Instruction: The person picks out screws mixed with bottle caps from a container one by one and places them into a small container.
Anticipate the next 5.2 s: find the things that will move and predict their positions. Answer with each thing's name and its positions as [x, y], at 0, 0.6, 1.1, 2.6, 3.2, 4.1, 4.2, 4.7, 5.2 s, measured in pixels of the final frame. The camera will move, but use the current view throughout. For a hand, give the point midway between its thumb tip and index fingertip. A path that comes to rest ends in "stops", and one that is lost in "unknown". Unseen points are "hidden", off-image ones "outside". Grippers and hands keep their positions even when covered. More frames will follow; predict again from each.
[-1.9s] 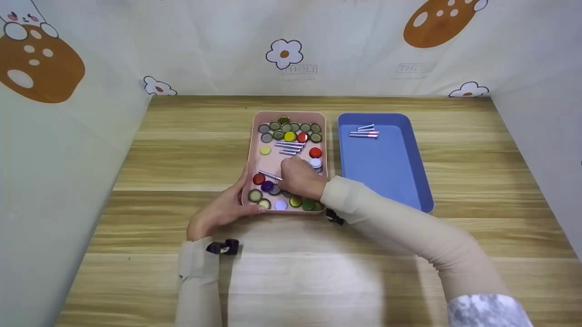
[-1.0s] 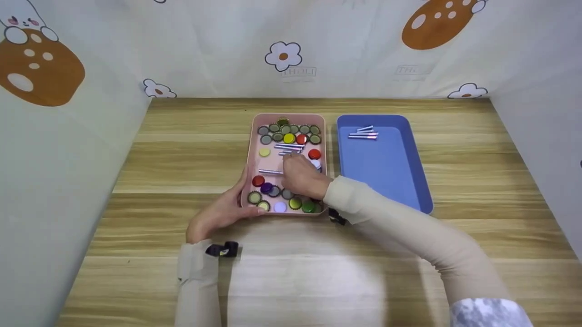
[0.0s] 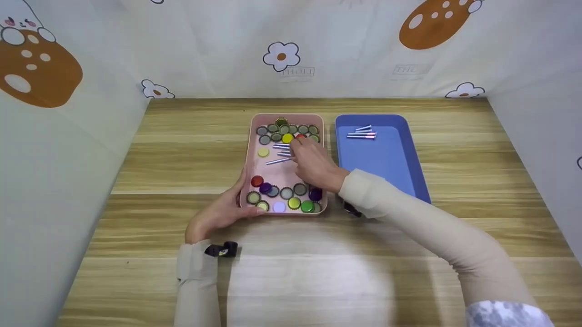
long silver screw: [279, 161] [296, 152] [315, 144] [353, 140] [359, 139] stops
right hand: [292, 161] [308, 152] [327, 145] [363, 141] stops

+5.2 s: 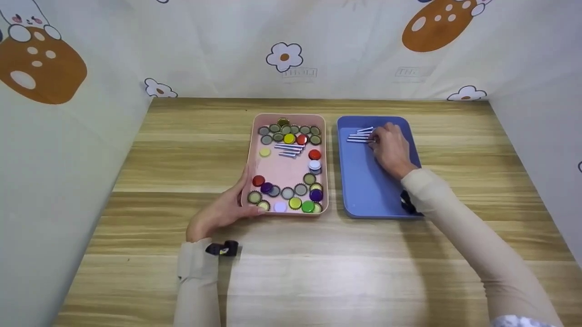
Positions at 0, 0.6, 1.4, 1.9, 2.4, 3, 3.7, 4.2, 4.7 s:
right hand: [367, 145] [361, 147] [349, 146] [340, 143] [324, 145] [311, 145] [299, 147] [289, 150] [288, 149]

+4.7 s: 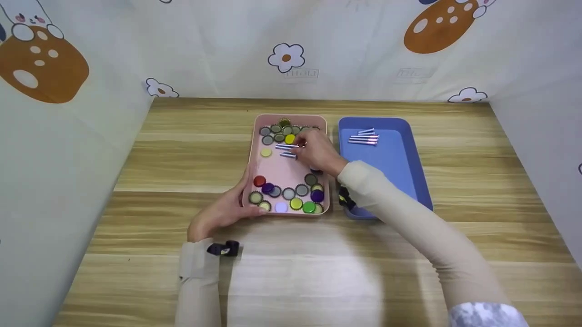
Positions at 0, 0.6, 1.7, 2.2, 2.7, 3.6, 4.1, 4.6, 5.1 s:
short silver screw: [288, 156] [288, 156] [288, 158] [289, 159] [290, 153] [314, 140] [328, 140] [347, 139] [361, 140]
right hand: [289, 150] [289, 156] [289, 161] [293, 160] [295, 155] [316, 142] [331, 142] [347, 141] [361, 143]

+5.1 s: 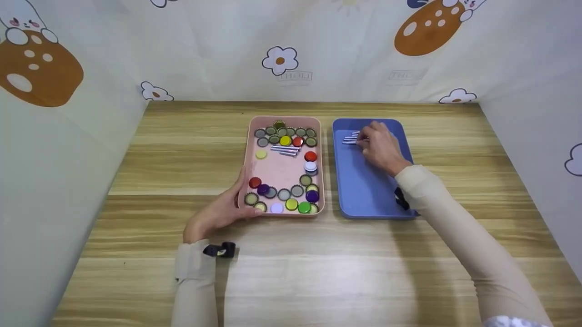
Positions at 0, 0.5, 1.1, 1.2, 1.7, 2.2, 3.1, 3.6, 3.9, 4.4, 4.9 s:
right hand: [355, 144] [362, 145] [365, 149] [364, 150] [361, 151] [360, 150] [353, 148] [342, 152] [334, 153] [323, 153] [304, 156]

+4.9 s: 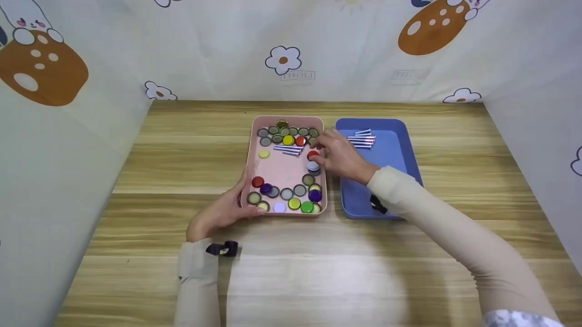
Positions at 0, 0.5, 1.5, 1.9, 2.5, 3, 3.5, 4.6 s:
right hand: [307, 156] [299, 156] [294, 151] [294, 155] [294, 159] [292, 163] [294, 163] [301, 148]

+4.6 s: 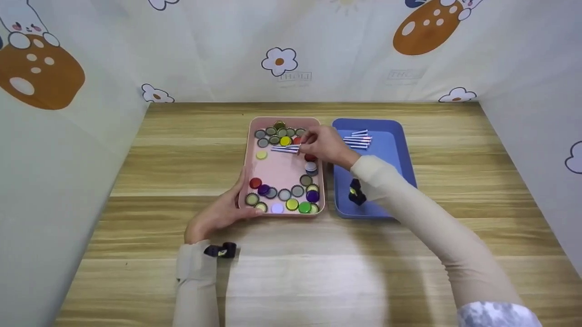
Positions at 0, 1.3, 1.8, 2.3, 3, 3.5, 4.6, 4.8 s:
short silver screw: [295, 146] [345, 143] [355, 147] [359, 149] [358, 149] [359, 151] hidden hidden
right hand: [298, 149] [349, 147] [359, 150] [362, 152] [363, 154] [365, 154] [346, 147] [342, 145]

